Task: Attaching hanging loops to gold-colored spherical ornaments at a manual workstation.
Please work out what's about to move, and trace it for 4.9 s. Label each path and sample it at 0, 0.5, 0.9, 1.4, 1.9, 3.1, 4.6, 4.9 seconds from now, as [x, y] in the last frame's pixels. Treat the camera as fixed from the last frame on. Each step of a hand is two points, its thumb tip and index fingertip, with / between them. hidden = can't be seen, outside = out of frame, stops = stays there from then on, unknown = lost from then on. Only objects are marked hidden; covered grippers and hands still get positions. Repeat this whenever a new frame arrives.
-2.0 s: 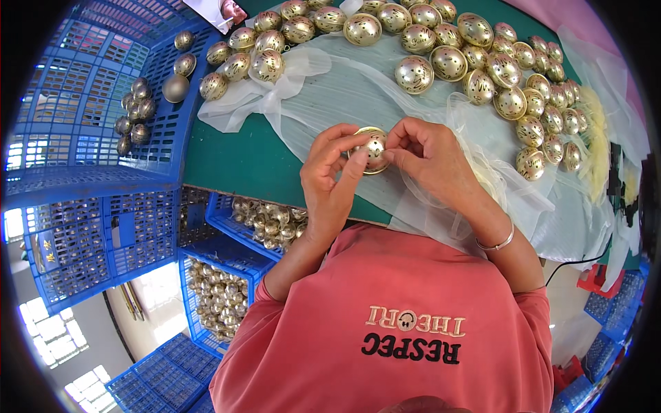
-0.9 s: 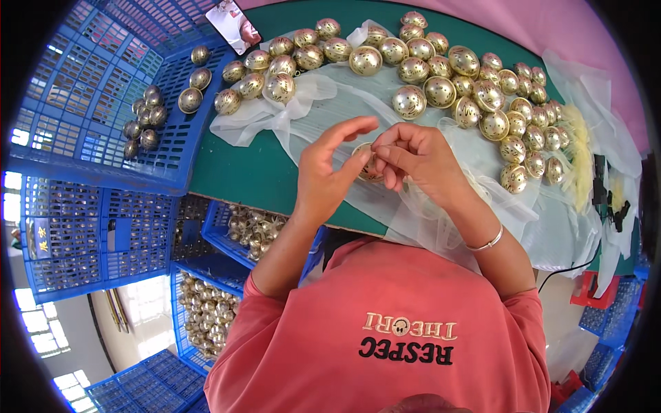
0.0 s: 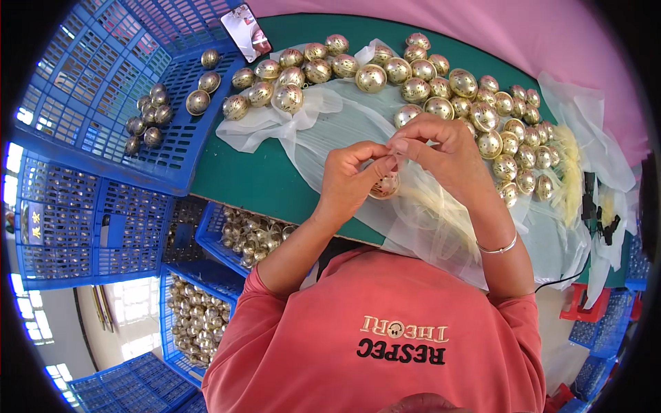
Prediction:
gold perforated ball ornament: [383, 184] [387, 178] [395, 177] [401, 177] hidden [422, 174] [398, 185] [393, 173]
sheer cream ribbon strip: [396, 153] [415, 139] [421, 137] [434, 132] [432, 138] [434, 147] [393, 164] [390, 160]
left hand: [392, 160]/[397, 161] [398, 140]/[404, 148] [407, 138]/[413, 149] [420, 140]/[425, 146] [421, 142]/[428, 150] [401, 128]/[412, 107] [391, 168]/[390, 162] [390, 162]/[388, 160]
right hand: [399, 142]/[397, 144] [417, 122]/[408, 133] [423, 138]/[421, 132] [440, 145]/[437, 127] [440, 136]/[441, 128] [439, 132]/[449, 127] [405, 168]/[403, 159] [397, 164]/[401, 160]

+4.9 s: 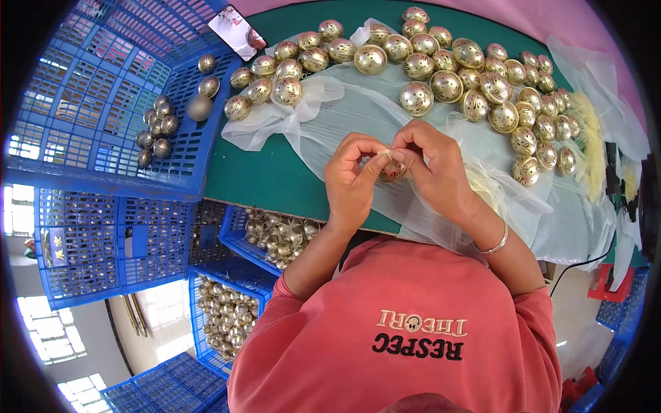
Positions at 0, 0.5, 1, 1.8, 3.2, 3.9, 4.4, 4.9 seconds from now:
gold perforated ball ornament: [390, 166] [379, 181] [373, 179] [368, 194] [303, 248] hidden hidden hidden
sheer cream ribbon strip: hidden hidden hidden hidden [404, 171] [401, 189] [433, 177] [435, 165]
left hand: [386, 155]/[384, 153] [375, 152]/[375, 147] [386, 145]/[373, 136] [377, 167]/[386, 139] [289, 238]/[291, 235] [387, 188]/[391, 169] [415, 183]/[417, 165] [429, 168]/[427, 160]
right hand: [394, 157]/[397, 152] [396, 150]/[392, 138] [392, 138]/[393, 142] [425, 109]/[401, 109] [414, 172]/[416, 162] [411, 190]/[415, 189] [446, 165]/[447, 169] [432, 176]/[435, 174]

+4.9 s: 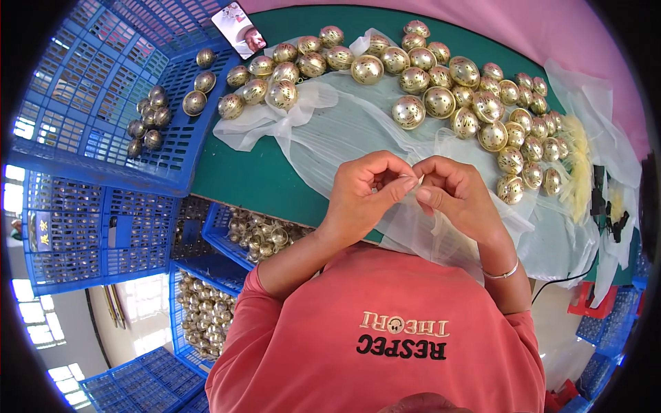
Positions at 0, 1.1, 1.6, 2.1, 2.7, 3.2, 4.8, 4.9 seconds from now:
gold perforated ball ornament: [367, 69] [370, 168] [370, 173] [372, 172] [375, 169] [375, 172] [369, 164] [367, 167]
sheer cream ribbon strip: [418, 181] [382, 192] [375, 200] [380, 190] [381, 191] [378, 189] [386, 144] [393, 140]
left hand: [412, 184]/[411, 175] [371, 183]/[374, 156] [366, 196]/[365, 162] [374, 192]/[369, 163] [374, 180]/[371, 157] [375, 181]/[373, 161] [379, 166]/[386, 146] [379, 165]/[386, 154]
right hand: [414, 191]/[418, 189] [397, 187]/[399, 187] [387, 185]/[391, 187] [386, 179]/[390, 182] [392, 174]/[395, 176] [389, 178]/[393, 180] [382, 154]/[378, 163] [382, 152]/[377, 161]

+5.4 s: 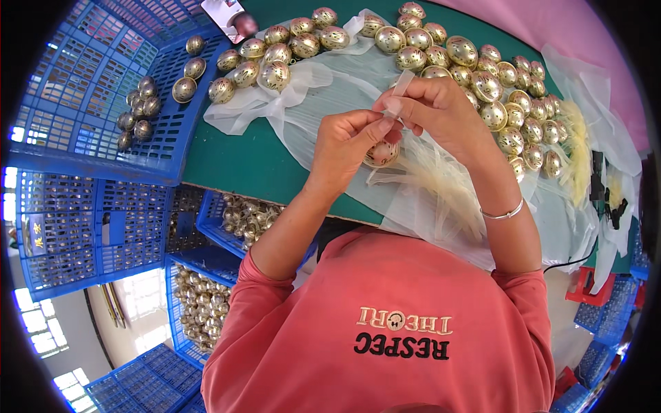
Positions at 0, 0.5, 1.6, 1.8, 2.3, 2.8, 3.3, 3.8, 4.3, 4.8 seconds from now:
gold perforated ball ornament: [380, 152] [396, 152] [380, 141] [411, 180] [365, 163] [341, 162] [346, 171] [347, 164] [368, 160] [373, 146]
sheer cream ribbon strip: [398, 97] [420, 97] [402, 113] [411, 111] [352, 123] [334, 137] [345, 144] [343, 133] [376, 125] [390, 119]
left hand: [389, 124]/[397, 128] [407, 122]/[409, 135] [370, 129]/[414, 120] [386, 146]/[392, 129] [351, 137]/[351, 129] [335, 144]/[333, 138] [345, 150]/[346, 144] [344, 125]/[344, 126] [374, 124]/[373, 126] [389, 117]/[380, 105]
right hand: [389, 103]/[382, 112] [412, 107]/[418, 104] [414, 104]/[423, 93] [409, 125]/[421, 113] [373, 121]/[381, 115] [355, 141]/[349, 130] [354, 148]/[355, 141] [360, 141]/[361, 127] [386, 115]/[380, 115] [397, 107]/[392, 111]

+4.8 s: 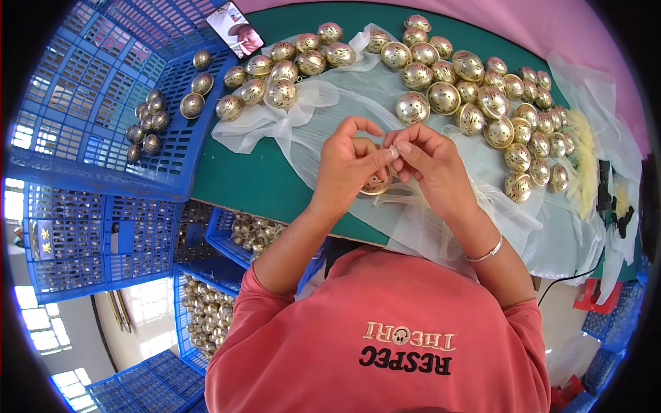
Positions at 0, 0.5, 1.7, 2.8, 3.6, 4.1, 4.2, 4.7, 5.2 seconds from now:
gold perforated ball ornament: [412, 107] [412, 107] [412, 107] [412, 107] [417, 104] [396, 111] [392, 114] [383, 175] [382, 176]
sheer cream ribbon strip: hidden hidden [396, 179] [427, 172] [506, 126] [454, 133] [446, 138] [400, 162] [399, 171]
left hand: [392, 150]/[384, 136] [403, 165]/[407, 134] [301, 238]/[303, 227] [424, 182]/[422, 174] [436, 112]/[445, 81] [412, 121]/[421, 87] [409, 128]/[413, 90] [386, 191]/[387, 155] [384, 196]/[373, 154]
right hand: [400, 141]/[396, 144] [431, 120]/[424, 122] [403, 178]/[406, 176] [440, 172]/[443, 165] [516, 125]/[506, 130] [463, 131]/[461, 138] [453, 137]/[451, 142] [408, 163]/[410, 167] [401, 169]/[402, 173]

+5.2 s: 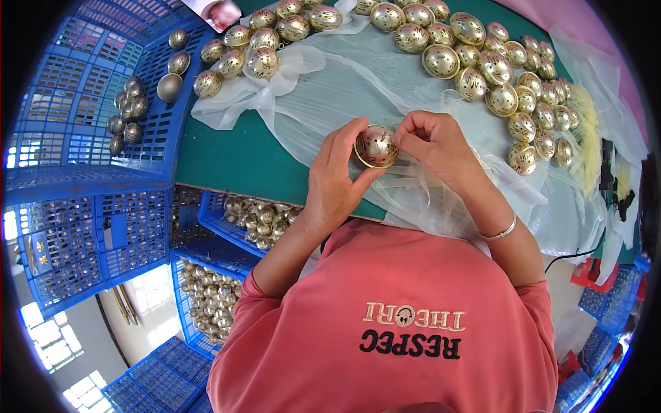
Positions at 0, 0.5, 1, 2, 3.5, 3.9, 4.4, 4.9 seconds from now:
gold perforated ball ornament: [376, 146] [378, 151] [377, 151] [377, 152] [378, 152] [365, 149] [345, 139] [354, 149]
sheer cream ribbon strip: [396, 141] [388, 148] [385, 148] [384, 153] [394, 144] [348, 117] [295, 91] [346, 113]
left hand: [379, 172]/[364, 122] [381, 178]/[383, 144] [382, 175]/[374, 144] [378, 176]/[373, 143] [373, 135]/[376, 131] [328, 108]/[339, 92] [294, 100]/[303, 82] [328, 118]/[339, 127]
right hand: [398, 139]/[400, 144] [393, 148]/[396, 149] [396, 147]/[399, 148] [390, 151]/[395, 153] [404, 158]/[395, 140] [326, 112]/[323, 120] [295, 75]/[292, 82] [394, 111]/[384, 99]

